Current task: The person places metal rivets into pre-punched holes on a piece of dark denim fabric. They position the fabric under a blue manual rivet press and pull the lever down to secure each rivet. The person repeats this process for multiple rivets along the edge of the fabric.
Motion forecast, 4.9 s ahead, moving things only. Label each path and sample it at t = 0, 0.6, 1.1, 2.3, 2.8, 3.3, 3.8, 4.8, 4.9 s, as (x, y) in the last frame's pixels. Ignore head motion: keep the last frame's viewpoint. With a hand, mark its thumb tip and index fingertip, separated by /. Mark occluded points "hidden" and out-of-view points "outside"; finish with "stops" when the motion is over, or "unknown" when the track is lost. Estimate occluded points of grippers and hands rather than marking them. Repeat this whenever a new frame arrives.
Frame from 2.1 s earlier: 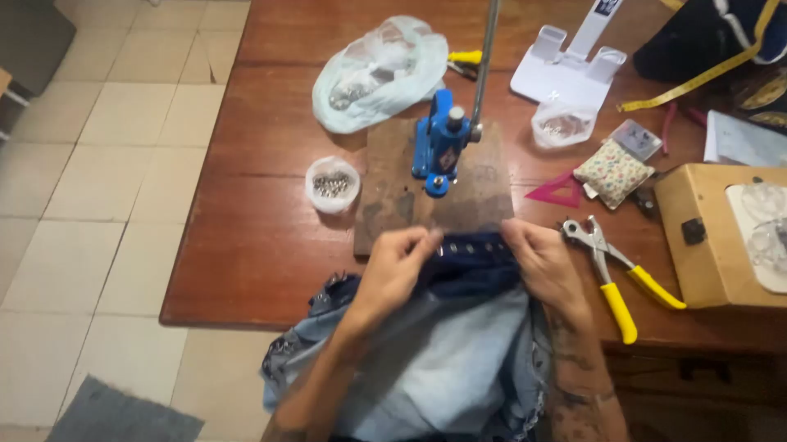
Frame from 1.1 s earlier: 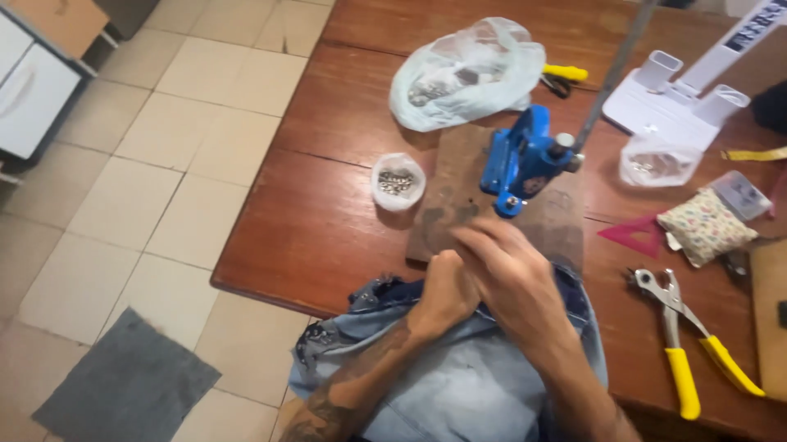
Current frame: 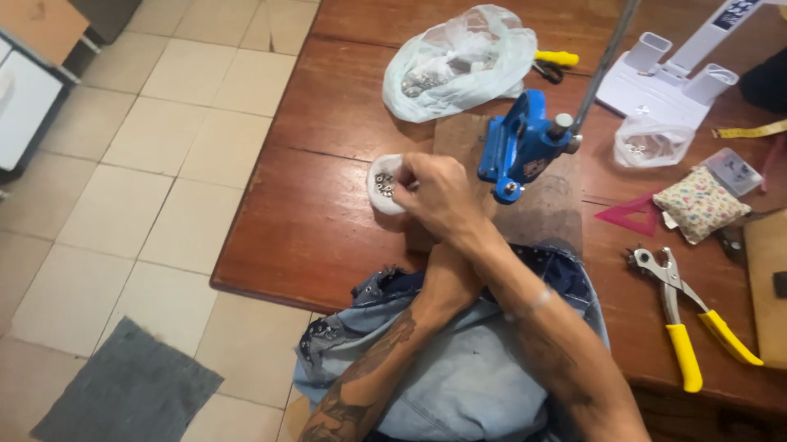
denim garment with dark blue edge: (455, 346) (454, 350) (455, 347) (467, 312) (467, 306) stops
small metal rivet: (393, 182) (508, 188) (510, 190) hidden hidden hidden hidden hidden hidden
left hand: (476, 251)/(472, 254) (502, 248)/(485, 257) (504, 248)/(493, 255) (514, 189)/(507, 201) (512, 177)/(503, 191) (506, 177)/(493, 190) (505, 179)/(491, 191) (515, 196)/(513, 182) (515, 196)/(513, 181)
right hand: (391, 184)/(401, 180) (511, 188)/(522, 181) (502, 196)/(519, 177) (524, 191)/(522, 213) (514, 175)/(511, 197) (512, 182)/(511, 197) (512, 185)/(514, 197) (522, 180)/(516, 180) (539, 176)/(531, 181)

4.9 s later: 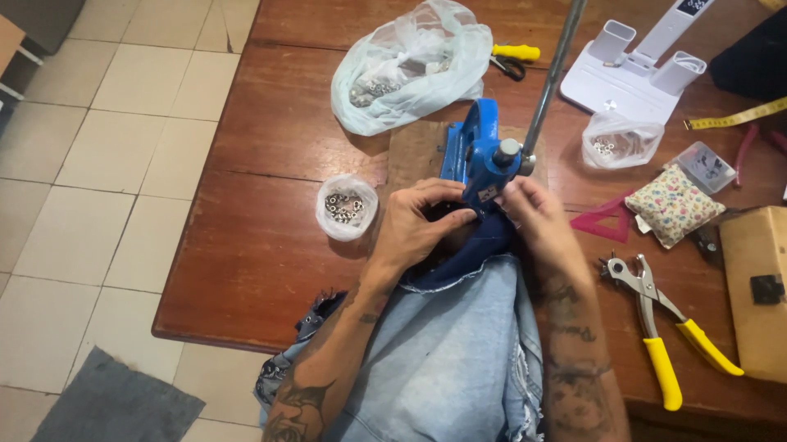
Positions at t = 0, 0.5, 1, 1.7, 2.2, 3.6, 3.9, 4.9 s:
denim garment with dark blue edge: (430, 338) (436, 333) (438, 335) (435, 335) (429, 340) (431, 337) (436, 340) (414, 336)
metal lever of blue rivet press: (555, 69) (555, 69) (555, 69) (555, 69) (555, 69) (555, 69) (566, 38) (513, 269)
left hand: (474, 215)/(472, 198) (477, 217)/(474, 202) (477, 216)/(473, 201) (476, 215)/(474, 199) (477, 217)/(475, 197) (475, 224)/(472, 188) outside (521, 411)/(528, 425)
right hand: (504, 187)/(496, 192) (534, 141)/(549, 131) (536, 137)/(552, 138) (514, 174)/(518, 174) (478, 208)/(486, 204) (482, 206)/(484, 191) stops

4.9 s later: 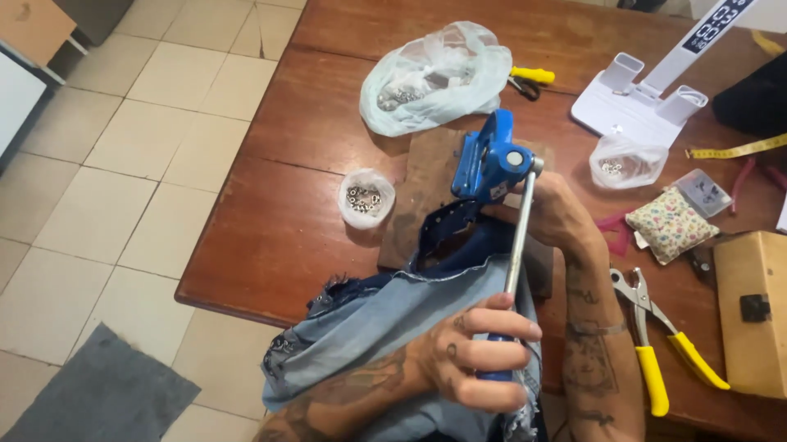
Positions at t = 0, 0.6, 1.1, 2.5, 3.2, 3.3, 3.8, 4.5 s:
denim garment with dark blue edge: (418, 325) (431, 359) (442, 333) (427, 356) (433, 356) (432, 360) stops
metal lever of blue rivet press: (516, 258) (544, 215) (566, 71) (560, 85) stops
left hand: (516, 382)/(521, 394) (595, 274)/(607, 289) outside/(609, 9) (398, 214)/(398, 214) (445, 269)/(438, 256) (449, 268)/(441, 262) (443, 277)/(432, 281) (432, 280)/(424, 280)
right hand: (489, 208)/(494, 198) (551, 200)/(537, 183) (491, 204)/(492, 216) (500, 258)/(508, 257) (400, 211)/(397, 209) (379, 198)/(378, 197) (363, 202)/(358, 193) (350, 187)/(341, 184)

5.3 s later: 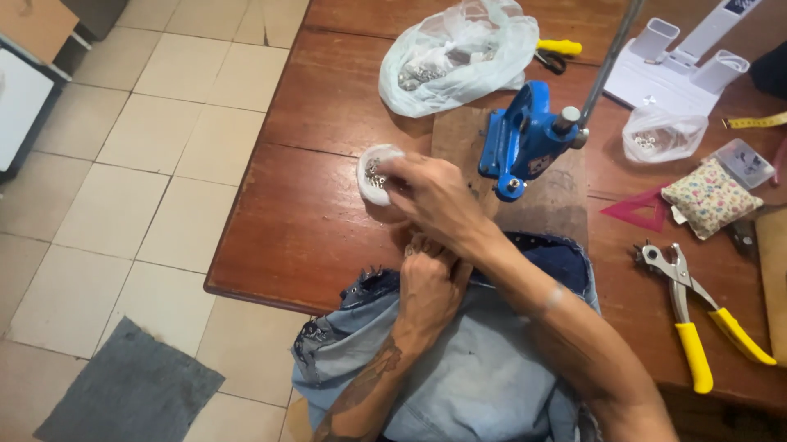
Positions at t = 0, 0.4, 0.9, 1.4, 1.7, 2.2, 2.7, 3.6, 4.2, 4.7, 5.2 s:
denim garment with dark blue edge: (457, 350) (459, 339) (461, 334) (469, 339) (474, 336) (467, 334) (463, 317) (465, 300) (461, 300) (463, 302) (461, 309)
left hand: (468, 251)/(463, 252) (472, 250)/(469, 249) (474, 249)/(469, 247) (504, 241)/(484, 212) (502, 223)/(504, 215) (490, 221)/(488, 222) (519, 220)/(511, 220) (502, 172)/(494, 183) (500, 179)/(487, 169) (503, 177)/(512, 169) (505, 191)/(506, 175)
right hand: (390, 184)/(386, 176) (515, 203)/(520, 189) (502, 187)/(514, 176) (548, 251)/(557, 236) (560, 243)/(553, 232) (523, 239)/(525, 245) (518, 208)/(519, 225) (509, 173)/(517, 193) (511, 182)/(514, 189) (508, 179)/(516, 170) (513, 180)/(520, 170)

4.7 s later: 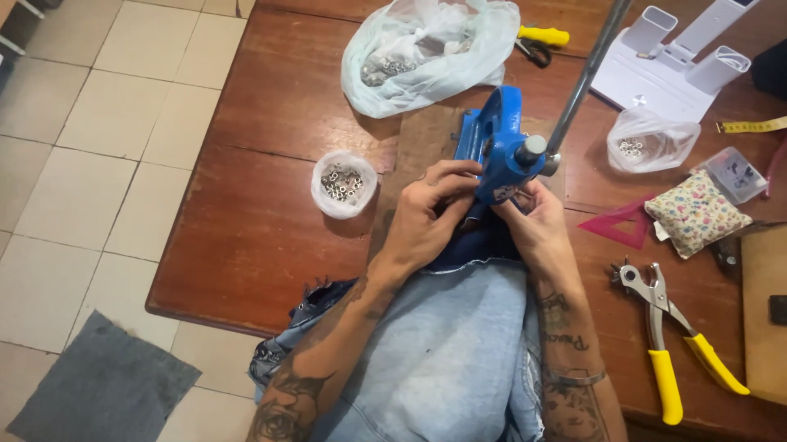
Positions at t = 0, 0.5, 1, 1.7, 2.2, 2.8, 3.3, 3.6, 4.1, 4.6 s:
denim garment with dark blue edge: (428, 331) (426, 337) (432, 340) (428, 343) (429, 342) (432, 342) (427, 333) (429, 337) (396, 308) (411, 326)
metal lever of blue rivet press: (588, 71) (588, 71) (588, 71) (588, 71) (588, 71) (588, 71) (588, 71) (607, 39) (556, 273) (522, 281)
left hand: (475, 197)/(485, 189) (477, 211)/(479, 192) (479, 212)/(480, 193) (481, 213)/(481, 192) (481, 213)/(484, 192) (483, 212)/(484, 188) (476, 130)/(477, 85) outside outside (522, 432)/outside
right hand: (484, 193)/(493, 182) (490, 194)/(498, 182) (546, 141)/(565, 131) (568, 145)/(574, 147) (493, 195)/(497, 194) (489, 201)/(493, 187) (487, 206)/(490, 188) (486, 203)/(491, 193) (510, 171)/(517, 153) (489, 205)/(501, 190)

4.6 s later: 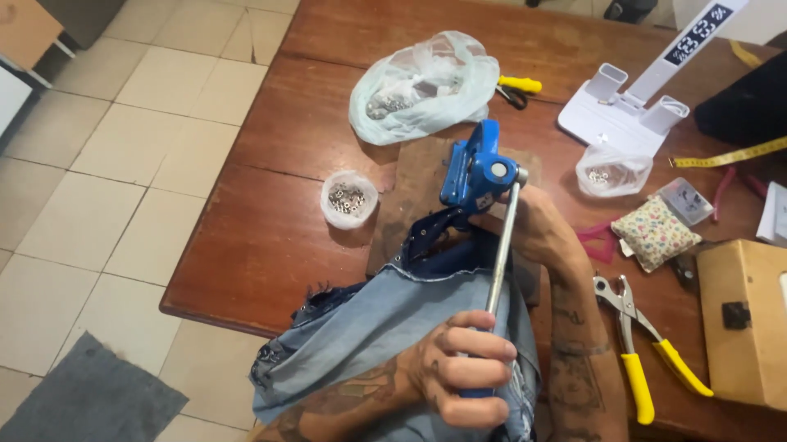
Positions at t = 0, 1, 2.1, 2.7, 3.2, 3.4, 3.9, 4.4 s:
denim garment with dark blue edge: (406, 325) (435, 338) (427, 347) (409, 355) (418, 359) (422, 356) (408, 357) (411, 355)
metal lever of blue rivet press: (500, 268) (548, 98) (539, 105) stops
left hand: (502, 393)/(502, 408) (530, 61)/(514, 45) (435, 220)/(435, 230) (437, 234)/(433, 232) (441, 239)/(437, 235) (442, 233)/(439, 229) stops
right hand: (476, 216)/(485, 204) (476, 210)/(480, 224) (491, 249)/(510, 261) (418, 246)/(406, 232) (350, 206)/(349, 207) (347, 198)/(348, 195) (480, 210)/(485, 205) (487, 216)/(490, 194)

